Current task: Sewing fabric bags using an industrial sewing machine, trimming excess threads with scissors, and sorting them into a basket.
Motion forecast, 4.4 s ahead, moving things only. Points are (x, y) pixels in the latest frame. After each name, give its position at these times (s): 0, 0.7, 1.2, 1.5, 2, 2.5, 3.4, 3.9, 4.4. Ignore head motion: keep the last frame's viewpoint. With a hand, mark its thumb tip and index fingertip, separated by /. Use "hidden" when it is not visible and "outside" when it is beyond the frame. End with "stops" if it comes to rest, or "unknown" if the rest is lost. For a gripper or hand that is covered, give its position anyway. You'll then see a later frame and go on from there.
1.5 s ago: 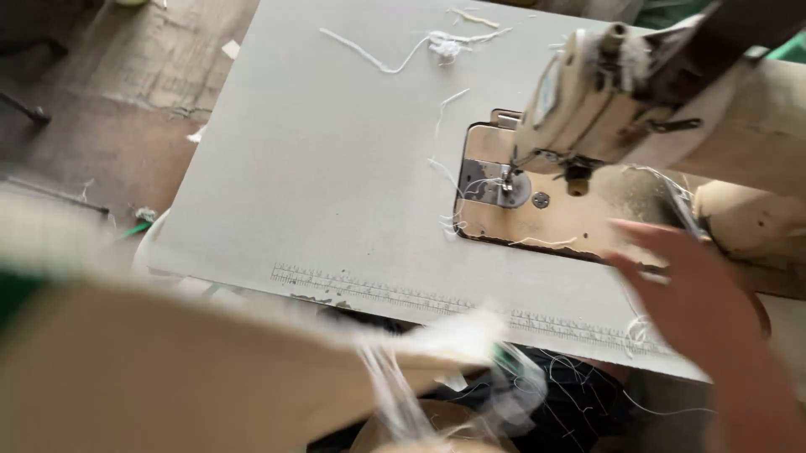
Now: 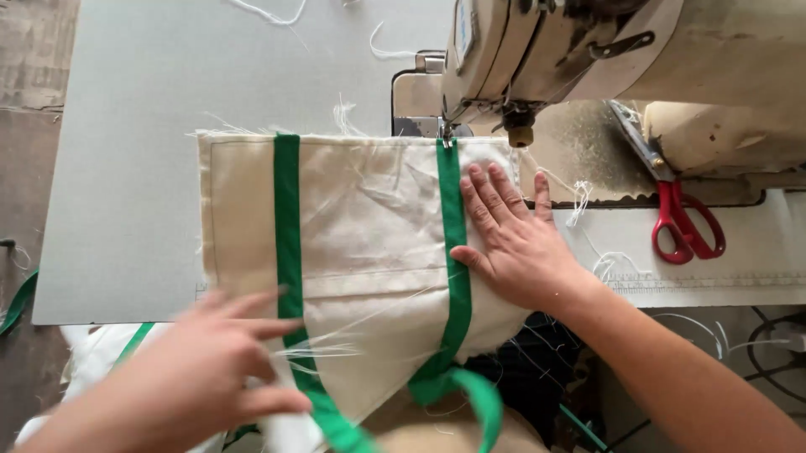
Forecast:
cream fabric bag with green straps: (365, 271) (372, 282) (411, 375) (408, 405) (397, 288) (394, 258) (385, 238) (380, 237) (375, 234)
left hand: (311, 406)/(267, 399) (384, 191)/(374, 116) (416, 393)/(411, 384) unknown
right hand: (450, 251)/(461, 177) (463, 258)/(468, 213) (557, 356)/(545, 366) outside (480, 262)/(510, 195) (465, 232)/(467, 175) (462, 205)/(465, 149) (734, 195)/(773, 174) (615, 229)/(607, 207)

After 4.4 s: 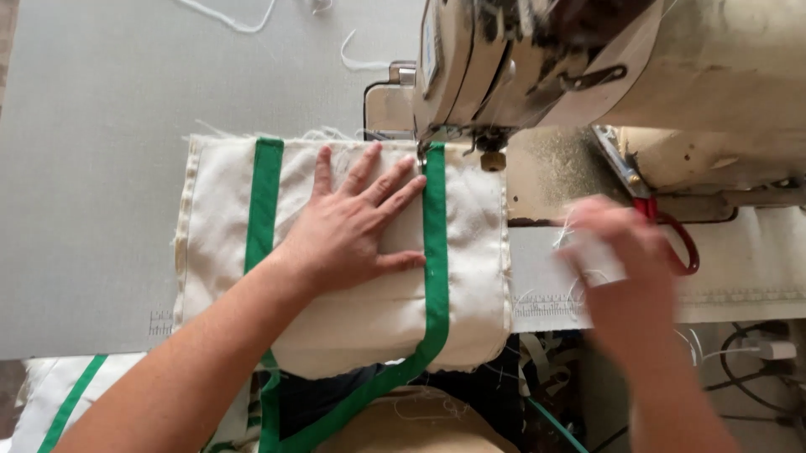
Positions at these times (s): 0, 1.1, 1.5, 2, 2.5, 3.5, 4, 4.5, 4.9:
cream fabric bag with green straps: (343, 254) (346, 234) (346, 213) (347, 203) (352, 200) (340, 185) (328, 185) (134, 174) (84, 147)
left hand: (427, 262)/(424, 178) (418, 248)/(411, 171) (419, 219)/(412, 144) (417, 195)/(416, 128) (421, 178)/(415, 113) (431, 181)/(412, 115) (456, 176)/(399, 110) (302, 184)/(227, 97) (213, 163)/(183, 119)
right hand: (585, 249)/(577, 228) (434, 296)/(431, 260) (434, 269)/(431, 233) (435, 246)/(431, 209) (436, 236)/(435, 193) (717, 207)/(738, 184) unknown

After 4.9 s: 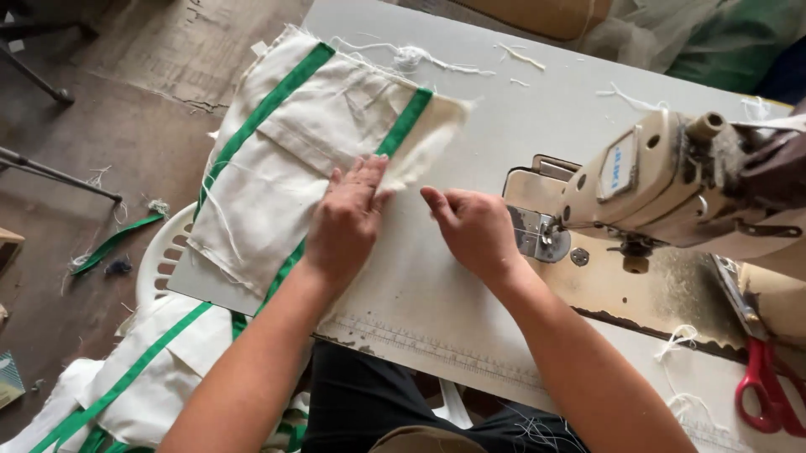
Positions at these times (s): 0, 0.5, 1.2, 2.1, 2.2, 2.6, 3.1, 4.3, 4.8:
cream fabric bag with green straps: (315, 164) (299, 165) (307, 259) (318, 237) (335, 231) (345, 219) (332, 240) (292, 261) outside
red-handled scissors: (758, 346) (758, 346) (758, 346) (758, 346) (758, 346) (753, 349) outside (535, 334) hidden
left hand: (391, 197)/(382, 161) (259, 142)/(264, 137) (272, 254)/(327, 246) (434, 184)/(439, 146) (453, 173)/(451, 131) (469, 215)/(461, 159) (462, 310)/(443, 229) (205, 392)/(221, 359) outside
right hand: (427, 195)/(442, 201) (446, 218)/(458, 199) (437, 306)/(432, 246) (684, 339)/(706, 315) (721, 360)/(748, 337) (743, 381)/(782, 365) outside (610, 347)/(631, 387) unknown

